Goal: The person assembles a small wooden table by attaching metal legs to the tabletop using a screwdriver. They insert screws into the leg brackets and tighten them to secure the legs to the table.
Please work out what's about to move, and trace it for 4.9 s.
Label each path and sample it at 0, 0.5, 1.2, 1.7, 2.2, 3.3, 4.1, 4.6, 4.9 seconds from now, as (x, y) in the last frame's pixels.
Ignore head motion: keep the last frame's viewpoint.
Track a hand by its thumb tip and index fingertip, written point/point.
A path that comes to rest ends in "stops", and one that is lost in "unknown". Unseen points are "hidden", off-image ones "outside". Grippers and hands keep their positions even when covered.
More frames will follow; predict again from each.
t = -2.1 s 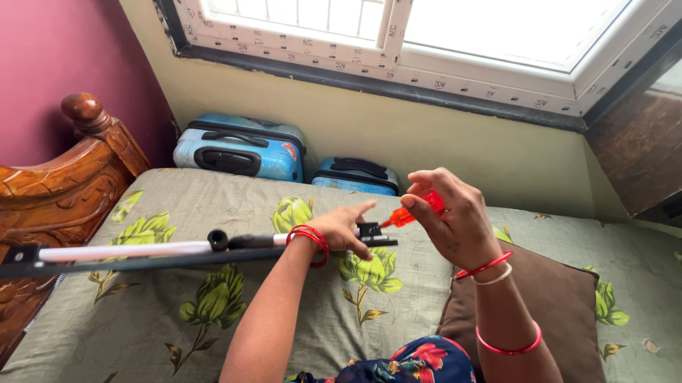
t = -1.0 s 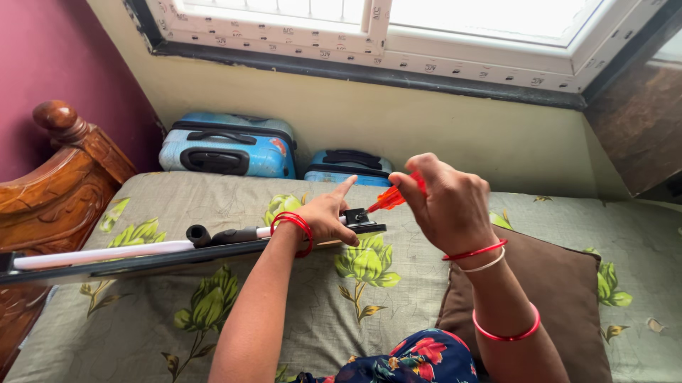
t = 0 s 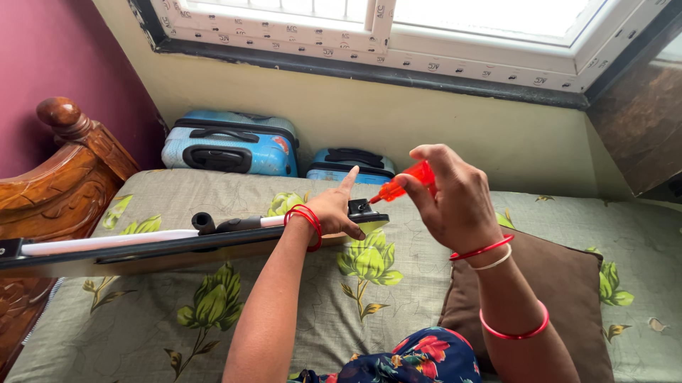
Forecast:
right hand: (397, 175)/(415, 153) (387, 164)/(409, 143) (387, 179)/(411, 163) (405, 196)/(411, 179) (404, 181)/(423, 163) (391, 189)/(401, 165) (399, 184)/(422, 168) (406, 185)/(415, 164) (403, 182)/(424, 165)

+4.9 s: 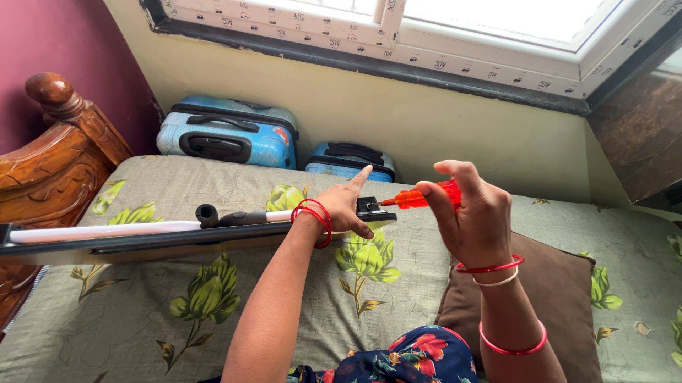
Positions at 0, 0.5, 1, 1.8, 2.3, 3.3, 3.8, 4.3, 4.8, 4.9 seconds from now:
right hand: (420, 184)/(443, 166) (419, 184)/(438, 164) (431, 190)/(438, 167) (427, 184)/(438, 164) (428, 185)/(445, 162) (434, 199)/(443, 178) (428, 197)/(444, 182) (418, 202)/(446, 173) (429, 198)/(446, 178) (430, 201)/(442, 179)

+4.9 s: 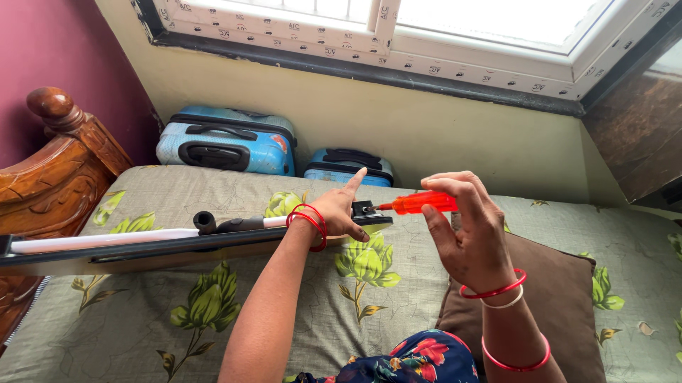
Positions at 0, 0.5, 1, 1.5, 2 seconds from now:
right hand: (423, 206)/(434, 184) (415, 202)/(428, 185) (409, 214)/(430, 188) (428, 209)/(433, 192) (407, 203)/(430, 180)

